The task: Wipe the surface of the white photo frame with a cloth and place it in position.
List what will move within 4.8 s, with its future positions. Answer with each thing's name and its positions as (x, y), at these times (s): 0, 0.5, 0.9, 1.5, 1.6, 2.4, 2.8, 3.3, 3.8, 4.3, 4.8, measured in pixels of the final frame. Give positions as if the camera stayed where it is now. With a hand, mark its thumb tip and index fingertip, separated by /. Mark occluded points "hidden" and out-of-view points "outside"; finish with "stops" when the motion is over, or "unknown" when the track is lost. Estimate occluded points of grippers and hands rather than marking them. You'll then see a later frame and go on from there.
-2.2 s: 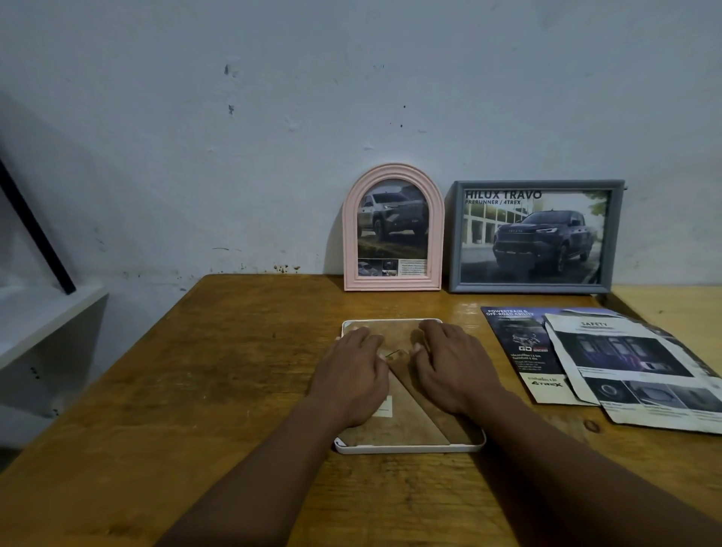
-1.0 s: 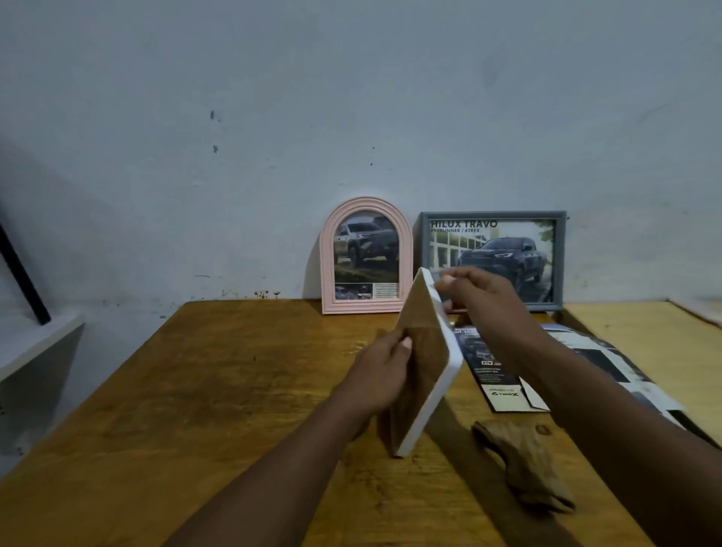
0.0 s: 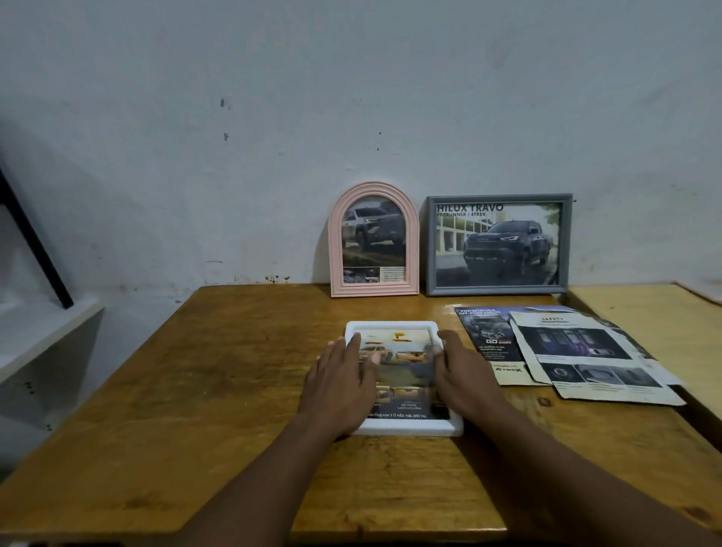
brown cloth: (528, 440) (538, 443) (513, 393) (360, 337) (356, 345) (361, 355) (363, 360) (373, 362) (383, 364) (364, 388) (387, 392)
left hand: (374, 354)/(357, 332) (386, 367)/(365, 343) (386, 370)/(364, 344) (347, 338)/(333, 306) (348, 338)/(333, 304) (352, 336)/(343, 319) (347, 334)/(338, 320) (348, 338)/(342, 325) stops
right hand: (435, 344)/(435, 335) (496, 398)/(499, 372) (510, 390)/(494, 370) (370, 335)/(352, 328) (363, 345)/(347, 341) (395, 348)/(400, 336) (369, 356)/(351, 355) (401, 358)/(403, 346) (393, 371)/(372, 356) (370, 394)/(356, 383) (399, 393)/(394, 387)

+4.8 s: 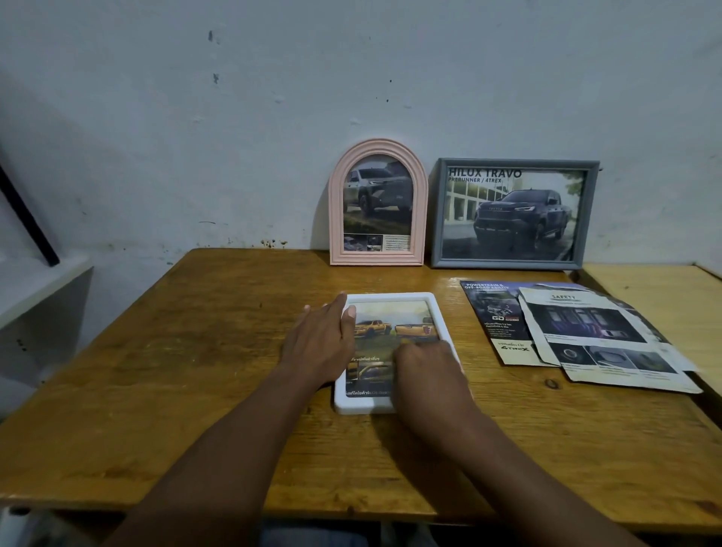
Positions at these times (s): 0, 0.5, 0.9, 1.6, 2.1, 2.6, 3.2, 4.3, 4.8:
brown cloth: (387, 369) (416, 374) (352, 380) (485, 345) (439, 288) (421, 304) (453, 390) (362, 429) (360, 388)
left hand: (350, 308)/(343, 293) (349, 307)/(342, 294) (348, 306)/(341, 296) (368, 313)/(351, 284) (404, 346)/(395, 310) (404, 340)/(385, 306) (393, 326)/(376, 302) (354, 400)/(356, 363) (351, 343)/(315, 323)
right hand: (398, 368)/(393, 362) (434, 395)/(411, 381) (355, 400)/(345, 376) (494, 342)/(475, 336) (434, 275)/(425, 281) (430, 315)/(424, 297) (461, 419)/(432, 387) (412, 341)/(428, 322) (411, 345)/(420, 332)

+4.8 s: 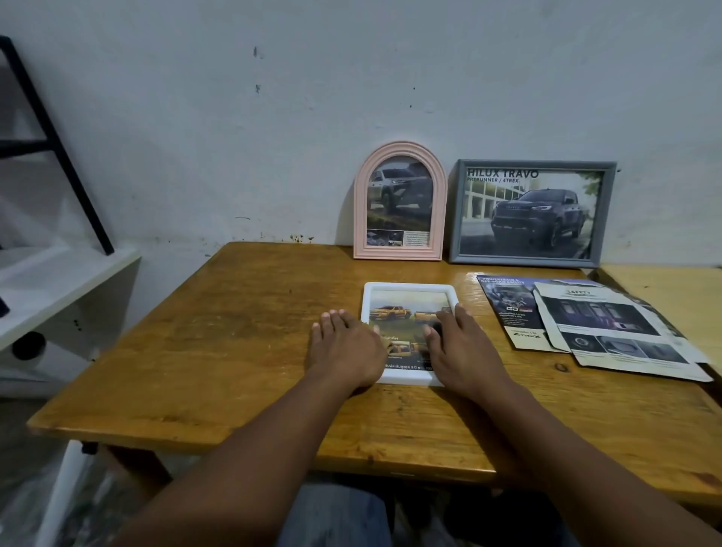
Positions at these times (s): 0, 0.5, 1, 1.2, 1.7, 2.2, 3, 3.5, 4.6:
white photo frame: (411, 330) (410, 333) (408, 332) (408, 331) (406, 334) (415, 339) (415, 337) (413, 336) (396, 322)
brown cloth: (380, 363) (379, 334) (380, 292) (396, 293) (435, 288) (412, 285) (457, 262) (497, 298) hidden
left hand: (372, 324)/(339, 307) (367, 334)/(363, 333) (373, 291)/(375, 291) (395, 290)/(400, 281) (431, 276)/(439, 265) (395, 312)/(385, 287) (390, 308)/(380, 290) (380, 315)/(367, 297) (353, 299)/(352, 266)
right hand: (427, 328)/(437, 318) (425, 331)/(435, 315) (422, 329)/(432, 314) (421, 330)/(431, 316) (423, 333)/(433, 316) (417, 299)/(424, 278) (464, 252)/(459, 259) (500, 282)/(494, 281) (424, 311)/(437, 299)

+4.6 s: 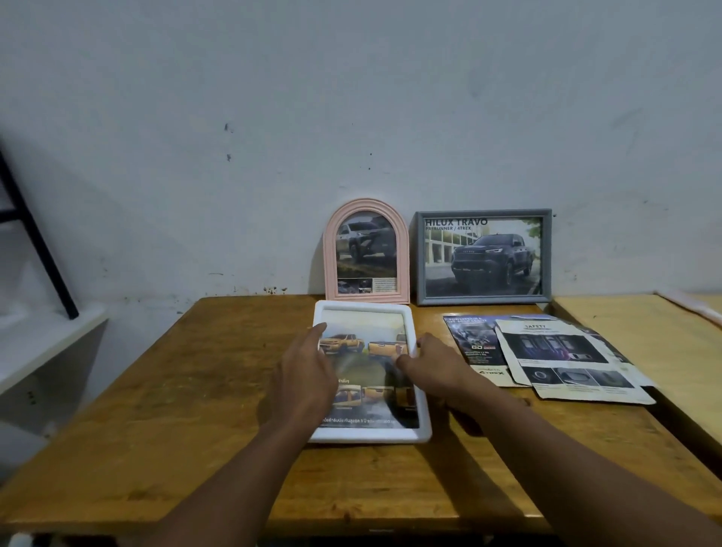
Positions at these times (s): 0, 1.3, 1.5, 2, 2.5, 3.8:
white photo frame: (367, 370) (257, 256) (265, 258) (272, 260) stops
left hand: (325, 351)/(322, 318) (251, 273)/(221, 242) (257, 273)/(231, 243) (265, 278)/(247, 254) (296, 287)/(283, 253) (503, 398)/(486, 350)
right hand: (393, 357)/(404, 345) (280, 273)/(297, 230) (283, 275)/(301, 234) (285, 290)/(299, 252) (319, 278)/(322, 248) (612, 411)/(571, 387)

